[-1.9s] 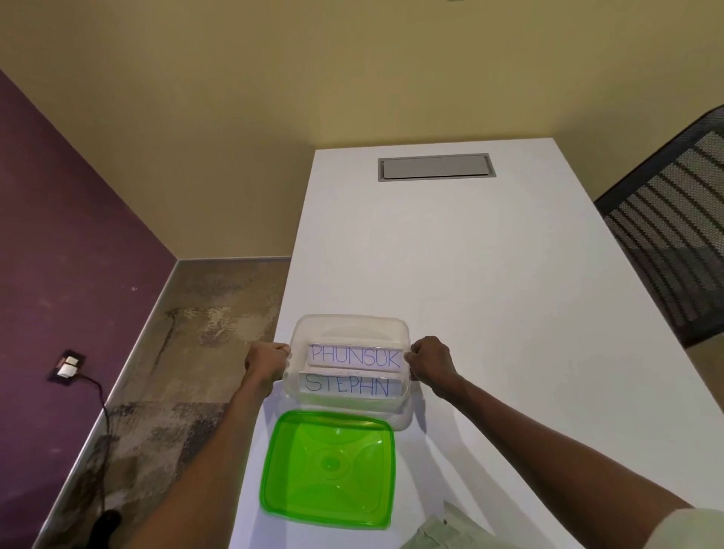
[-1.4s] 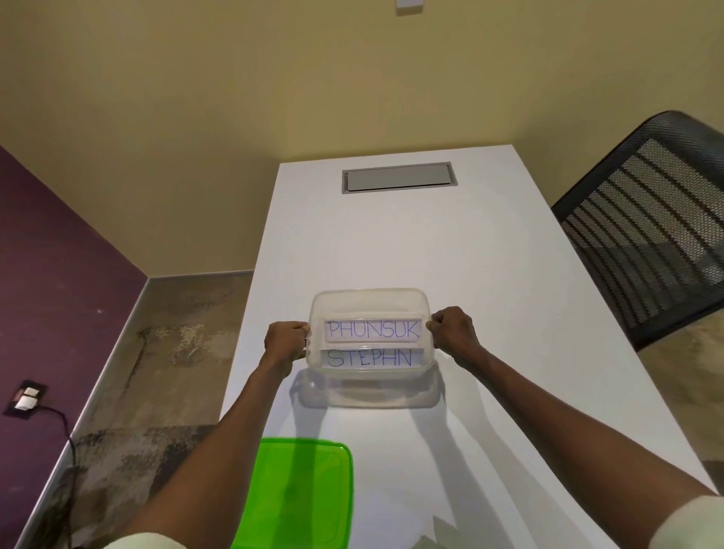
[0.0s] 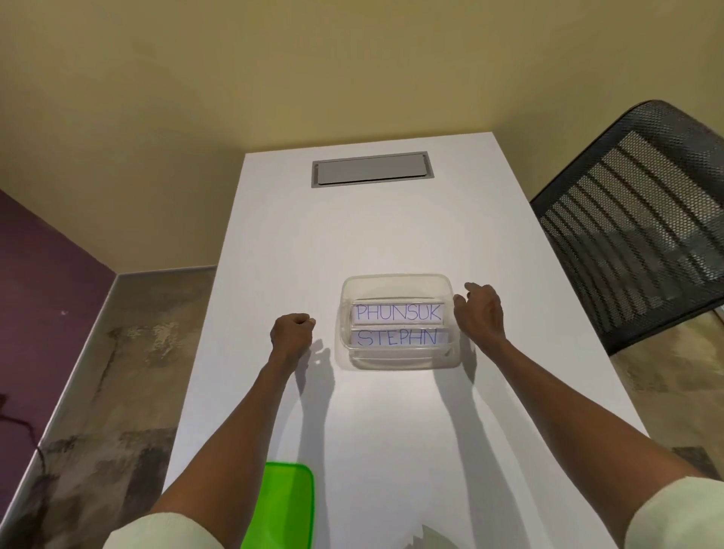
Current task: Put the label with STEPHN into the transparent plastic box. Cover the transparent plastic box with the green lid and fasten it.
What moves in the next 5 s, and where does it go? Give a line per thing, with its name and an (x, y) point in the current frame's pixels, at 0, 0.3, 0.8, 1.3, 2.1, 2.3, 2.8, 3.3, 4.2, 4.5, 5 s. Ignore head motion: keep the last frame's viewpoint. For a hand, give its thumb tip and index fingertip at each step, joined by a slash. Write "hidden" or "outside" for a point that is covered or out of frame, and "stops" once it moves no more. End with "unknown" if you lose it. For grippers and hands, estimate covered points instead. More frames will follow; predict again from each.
green plastic lid: (277, 509) (277, 509) (277, 509) (260, 506) (275, 453) (291, 415) (341, 317) (388, 267) (399, 260) (396, 255) (398, 298)
left hand: (310, 322)/(309, 324) (276, 346)/(272, 344) (221, 438)/(214, 425) (201, 500)/(178, 483) (201, 465)/(194, 454) (221, 426)/(207, 415) (256, 325)/(243, 306) (271, 273)/(280, 285) (319, 284)/(320, 262) (330, 265)/(323, 252) (335, 325)/(344, 319)
right hand: (461, 299)/(468, 290) (439, 308)/(438, 297) (359, 392)/(358, 395) (326, 489)/(332, 489) (325, 470)/(331, 476) (340, 433)/(347, 427) (404, 339)/(412, 329) (491, 286)/(492, 282) (518, 254)/(505, 270) (476, 277)/(490, 263) (461, 317)/(470, 296)

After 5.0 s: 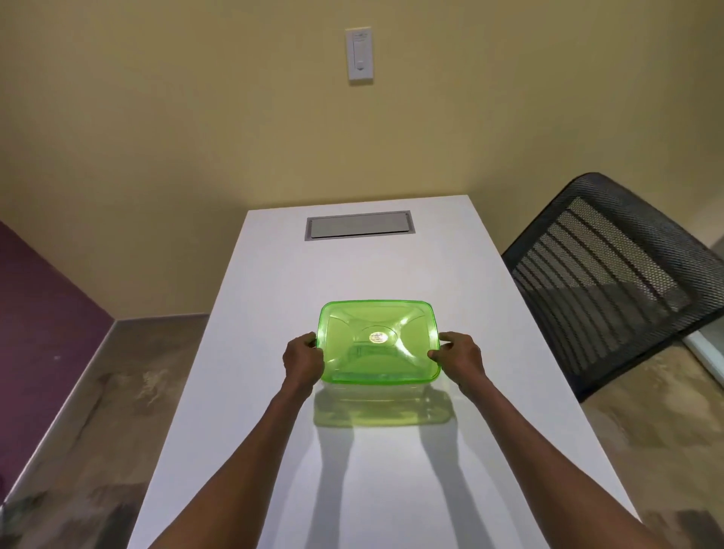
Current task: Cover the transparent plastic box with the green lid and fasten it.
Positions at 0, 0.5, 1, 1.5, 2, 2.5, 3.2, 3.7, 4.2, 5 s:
green plastic lid: (378, 341) (375, 350) (375, 351) (375, 351) (375, 350) (377, 350) (377, 350) (376, 352) stops
left hand: (313, 361)/(321, 355) (315, 369)/(327, 348) (317, 367)/(324, 350) (322, 365)/(319, 354) (323, 363)/(322, 355) (397, 366)/(373, 333) (408, 370)/(381, 331) (405, 370)/(378, 332) (329, 320)/(331, 335) (328, 321)/(333, 334)
right hand: (429, 355)/(438, 337) (424, 366)/(433, 346) (423, 367)/(431, 349) (426, 365)/(429, 378) (426, 365)/(430, 376) (425, 366)/(434, 375) (416, 319)/(427, 328) (413, 318)/(406, 318) (349, 312)/(358, 318) (334, 320)/(348, 322)

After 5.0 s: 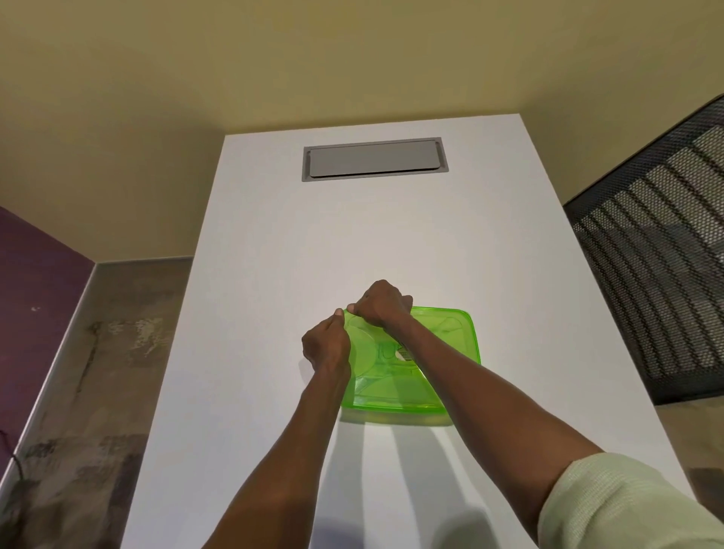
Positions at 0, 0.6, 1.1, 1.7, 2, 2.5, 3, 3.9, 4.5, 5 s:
left hand: (339, 310)/(346, 330) (344, 324)/(343, 341) (341, 395)/(343, 390) (340, 403)/(345, 401) (346, 387)/(322, 362) (449, 398)/(428, 351) (452, 397)/(431, 360) (455, 352)/(436, 310) (427, 339)/(407, 306) (387, 351)/(364, 316)
right hand: (347, 306)/(365, 307) (352, 322)/(365, 305) (358, 412)/(350, 410) (354, 419)/(344, 398) (401, 394)/(401, 399) (472, 389)/(487, 379) (469, 390)/(475, 399) (454, 306)/(474, 315) (452, 309)/(464, 297) (416, 350)/(437, 313)

